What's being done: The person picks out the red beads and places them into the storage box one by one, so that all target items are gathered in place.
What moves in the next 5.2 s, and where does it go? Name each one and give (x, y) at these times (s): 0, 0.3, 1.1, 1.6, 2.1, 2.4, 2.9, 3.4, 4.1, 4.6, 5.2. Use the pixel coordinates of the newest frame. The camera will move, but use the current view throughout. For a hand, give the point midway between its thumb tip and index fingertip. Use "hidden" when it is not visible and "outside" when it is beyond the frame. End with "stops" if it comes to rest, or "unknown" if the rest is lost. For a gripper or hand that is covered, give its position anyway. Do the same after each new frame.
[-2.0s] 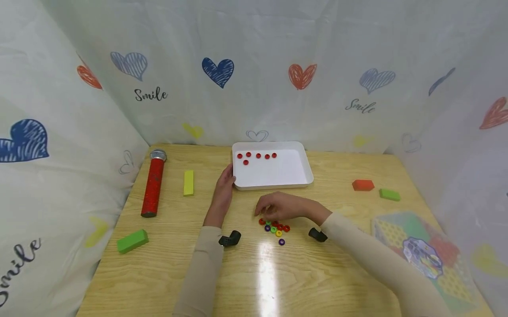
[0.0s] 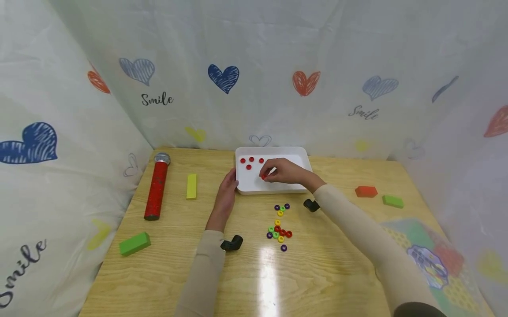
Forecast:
red ring bead: (264, 177) (262, 169) (258, 163) stops
red ring bead: (277, 229) (277, 229) (277, 229) (277, 229) (277, 229) (277, 229) (277, 229) (277, 229) (277, 229) (278, 226) (285, 190)
right hand: (261, 179) (258, 171) (254, 165) (252, 167) (256, 165) (261, 169) (267, 193) (275, 223) (273, 234) (276, 230) (282, 192)

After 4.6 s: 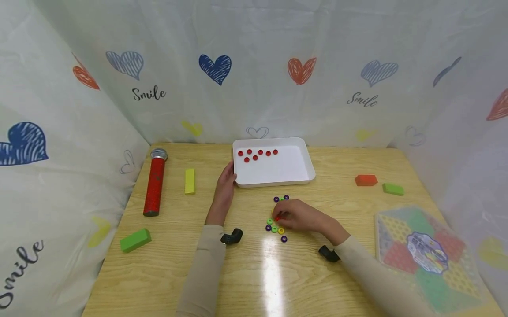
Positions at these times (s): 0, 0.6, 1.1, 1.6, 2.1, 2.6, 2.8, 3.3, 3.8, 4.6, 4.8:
red ring bead: (277, 219) (283, 182) (277, 157) (268, 153) (264, 155) (263, 156) stops
right hand: (274, 223) (280, 185) (274, 160) (265, 153) (261, 157) (260, 159) (260, 160) (262, 157) (271, 180) (279, 224) (280, 228)

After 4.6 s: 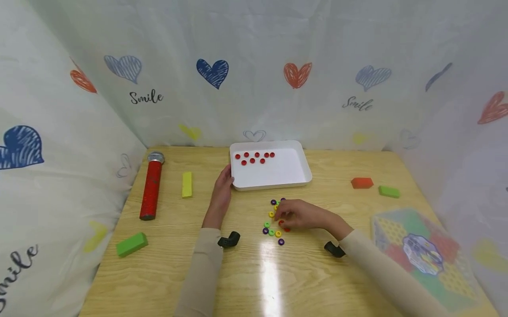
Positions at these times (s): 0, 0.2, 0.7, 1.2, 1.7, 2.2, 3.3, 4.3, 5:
red ring bead: (281, 224) (282, 225) (281, 226) (283, 205) (280, 170) (271, 157) (271, 159) stops
right hand: (277, 226) (277, 231) (277, 232) (280, 208) (277, 171) (268, 160) (266, 163) (283, 177) (286, 223)

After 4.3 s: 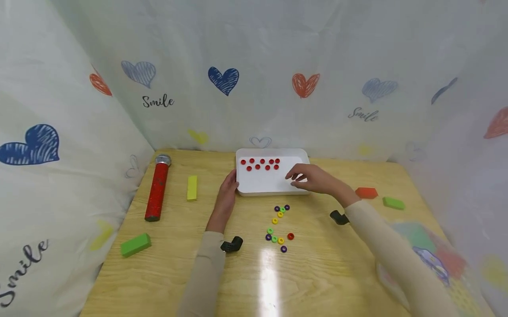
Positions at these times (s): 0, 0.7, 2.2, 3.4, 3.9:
red ring bead: (291, 236) (291, 236) (292, 220) (285, 160) (282, 161)
right hand: (288, 183) (290, 230) (289, 224) (282, 162) (278, 164)

